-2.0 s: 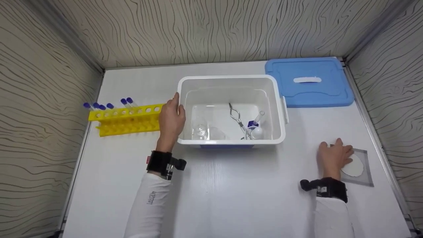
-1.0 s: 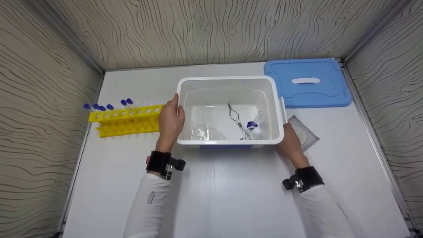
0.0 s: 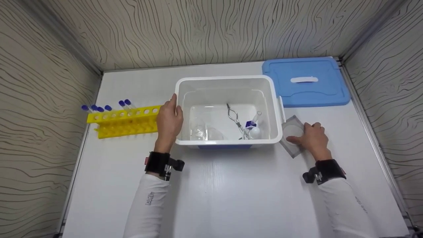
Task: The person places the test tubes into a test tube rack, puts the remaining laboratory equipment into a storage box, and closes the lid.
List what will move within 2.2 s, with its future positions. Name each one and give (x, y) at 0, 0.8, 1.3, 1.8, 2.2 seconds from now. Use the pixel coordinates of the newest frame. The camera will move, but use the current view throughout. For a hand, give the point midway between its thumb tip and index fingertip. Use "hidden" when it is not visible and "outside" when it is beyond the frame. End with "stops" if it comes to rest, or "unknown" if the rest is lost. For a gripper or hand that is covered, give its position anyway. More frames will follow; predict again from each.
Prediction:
square wire gauze with white center: (294, 136) (299, 137) (306, 121) (307, 92) (297, 78)
right hand: (301, 138) (315, 137) (323, 120) (327, 94) (318, 80)

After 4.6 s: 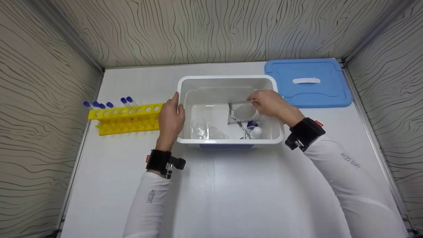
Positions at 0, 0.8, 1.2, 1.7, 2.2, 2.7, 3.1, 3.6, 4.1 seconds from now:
blue box lid with white handle: (307, 83) (307, 83) (307, 83) (307, 83) (308, 83) (310, 87) (315, 97) (317, 104) (316, 104)
right hand: (255, 107) (292, 91) (299, 101) (292, 111) (288, 115) (292, 119) (295, 129) (299, 133) (306, 121)

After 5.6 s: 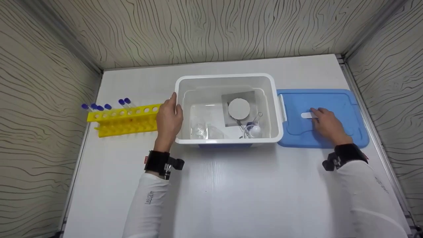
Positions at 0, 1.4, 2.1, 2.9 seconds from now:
blue box lid with white handle: (317, 118) (322, 126) (340, 113) (332, 92)
right hand: (317, 120) (322, 130) (344, 116) (338, 94)

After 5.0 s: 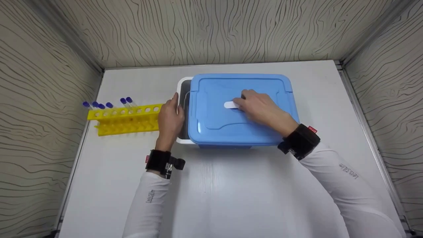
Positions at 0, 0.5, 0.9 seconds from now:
right hand: (242, 111) (242, 109) (270, 95)

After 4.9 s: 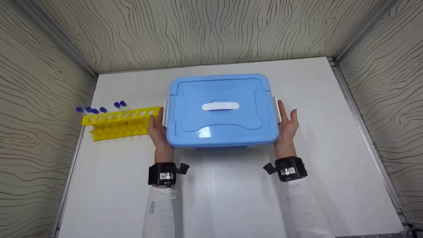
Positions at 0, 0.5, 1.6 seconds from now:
left hand: (164, 115) (161, 114) (177, 109)
right hand: (291, 109) (294, 110) (288, 99)

